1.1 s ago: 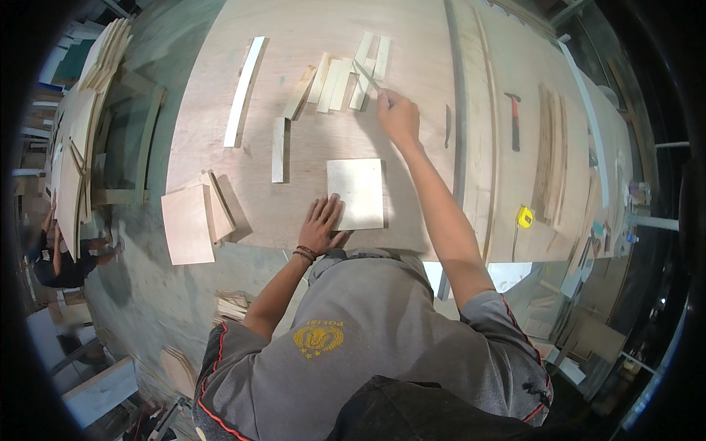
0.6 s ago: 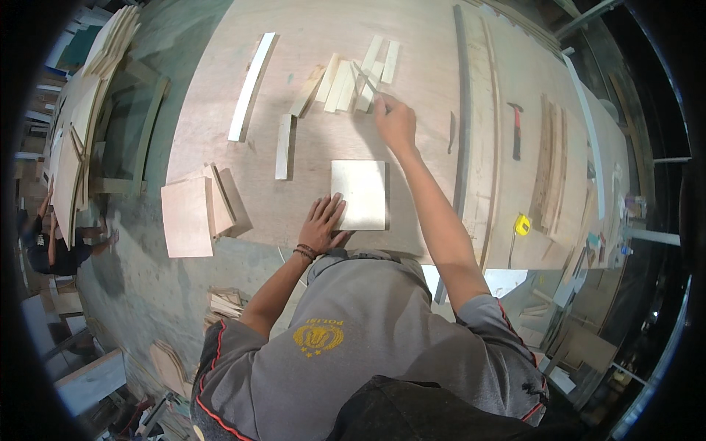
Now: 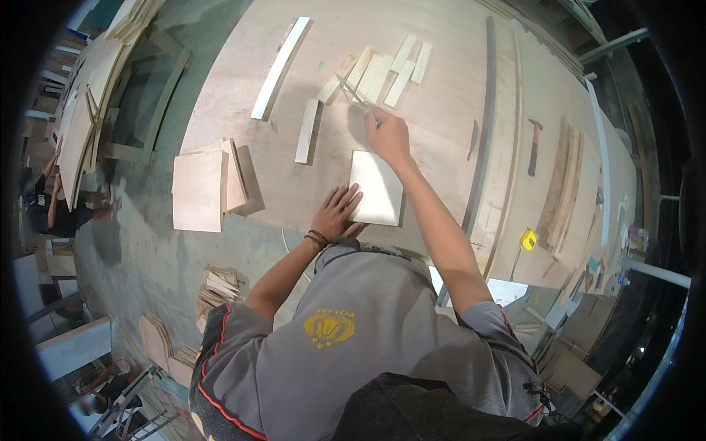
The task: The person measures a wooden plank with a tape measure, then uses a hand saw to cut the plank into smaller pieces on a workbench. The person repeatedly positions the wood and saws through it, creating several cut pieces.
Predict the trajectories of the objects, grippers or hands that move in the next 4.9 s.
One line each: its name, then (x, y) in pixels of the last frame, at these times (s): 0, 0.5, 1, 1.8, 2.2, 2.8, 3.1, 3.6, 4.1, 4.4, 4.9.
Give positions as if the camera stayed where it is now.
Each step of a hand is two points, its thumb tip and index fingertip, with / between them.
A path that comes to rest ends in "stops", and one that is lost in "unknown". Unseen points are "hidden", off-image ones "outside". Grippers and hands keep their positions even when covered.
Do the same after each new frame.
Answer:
pale rectangular plywood board: (376, 189) (382, 186) (441, 203) (451, 193) (455, 176) (458, 148) (461, 133) (458, 113) (424, 137) (405, 156) (405, 156)
narrow-bladed hand saw: (357, 97) (367, 165) (467, 257) (475, 252) (480, 233) (487, 201) (492, 181) (496, 142) (487, 94) (445, 80) (393, 181)
narrow pale plywood strip: hidden hidden hidden hidden hidden hidden (482, 135) (483, 112) (470, 73) (418, 63) (420, 63)
left hand: (360, 224)/(361, 193) (367, 225)/(367, 194) (417, 231)/(425, 205) (424, 219)/(432, 193) (430, 200)/(437, 173) (437, 172)/(442, 147) (441, 156)/(446, 132) (441, 135)/(444, 110) (405, 172)/(404, 140) (361, 214)/(359, 192) (231, 234)/(240, 219)
right hand: (368, 111)/(366, 109) (380, 187)/(379, 177) (460, 283)/(461, 274) (470, 277)/(469, 272) (476, 254)/(474, 250) (486, 222)/(484, 218) (494, 200)/(490, 197) (501, 159)/(496, 160) (493, 105)/(487, 108) (454, 93)/(447, 98) (434, 212)/(425, 207)

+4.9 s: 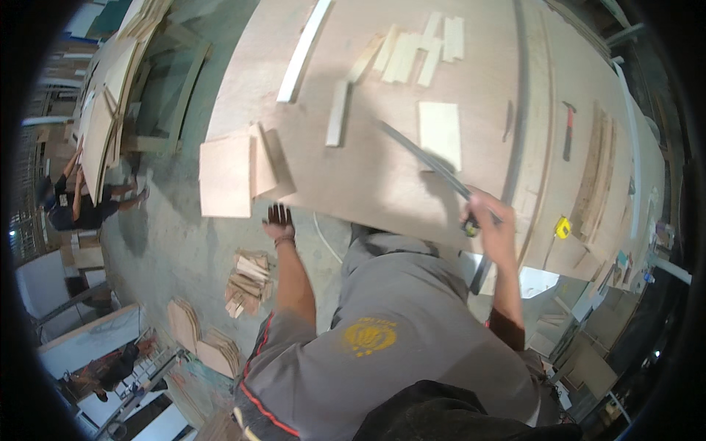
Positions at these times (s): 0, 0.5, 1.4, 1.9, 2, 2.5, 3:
pale rectangular plywood board: (439, 136) (439, 136) (439, 136) (439, 136) (439, 136) (432, 133) (486, 223)
narrow-bladed hand saw: (430, 163) (448, 230) (443, 234) (556, 247) (554, 240) (552, 208) (554, 214)
left hand: (260, 220)/(269, 205) (260, 177)/(262, 170) (283, 176)/(283, 171) (339, 206)/(330, 200) (383, 194)/(370, 183) (449, 164)/(417, 147) (472, 265)/(460, 236)
right hand: (473, 196)/(463, 190) (481, 275)/(472, 265) (470, 269)/(465, 260) (548, 264)/(554, 253) (543, 253)/(550, 240) (533, 237)/(542, 226) (471, 251)/(465, 245)

